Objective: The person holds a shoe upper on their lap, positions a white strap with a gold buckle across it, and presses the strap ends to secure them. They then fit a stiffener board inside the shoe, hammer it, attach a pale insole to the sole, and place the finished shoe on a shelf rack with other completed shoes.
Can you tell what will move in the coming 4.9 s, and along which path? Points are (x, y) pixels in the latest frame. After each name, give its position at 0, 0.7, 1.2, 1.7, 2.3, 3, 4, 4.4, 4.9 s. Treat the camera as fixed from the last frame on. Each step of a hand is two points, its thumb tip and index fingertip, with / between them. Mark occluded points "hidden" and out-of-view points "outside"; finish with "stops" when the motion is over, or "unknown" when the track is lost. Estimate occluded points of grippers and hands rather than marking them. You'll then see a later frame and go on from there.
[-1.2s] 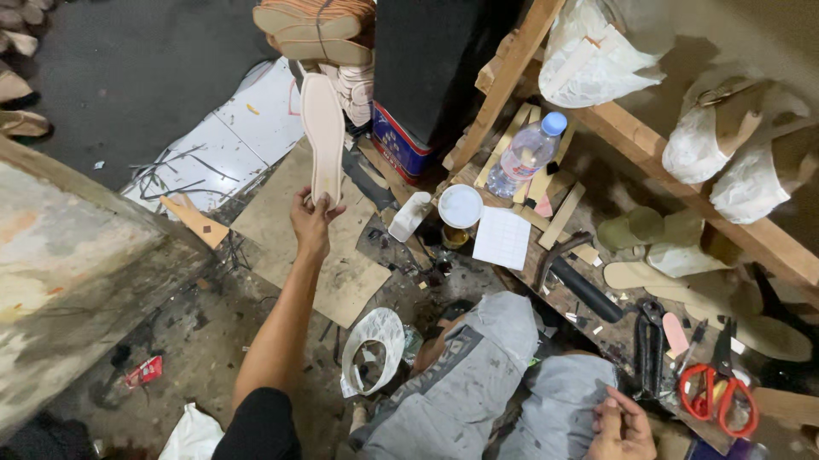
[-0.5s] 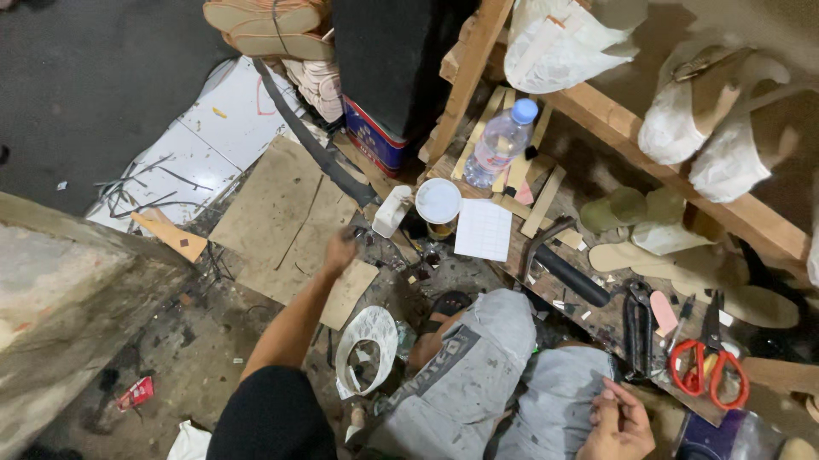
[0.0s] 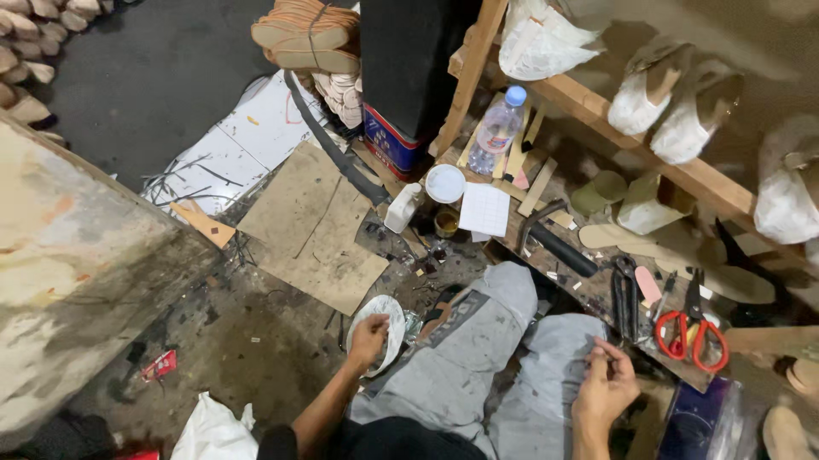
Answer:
white lace shoe with gold buckle on a last: (645, 89) (645, 89) (645, 89) (635, 88) (569, 216) (528, 309) (616, 327) (599, 374) (599, 402)
left hand: (394, 316)/(395, 309) (521, 341)/(541, 309) (523, 274)/(529, 244) (672, 74)/(648, 58) (523, 232)/(565, 230) (500, 298)/(540, 309) (537, 360)/(570, 354) (624, 340)/(647, 281) (647, 389)/(668, 331)
right hand: (597, 348)/(598, 341) (556, 388)/(590, 369) (552, 377)/(580, 358) (570, 396)/(599, 380) (571, 377)/(594, 362) (565, 375)/(612, 349) (557, 387)/(632, 365) (603, 446)/(574, 372) (581, 423)/(541, 400)

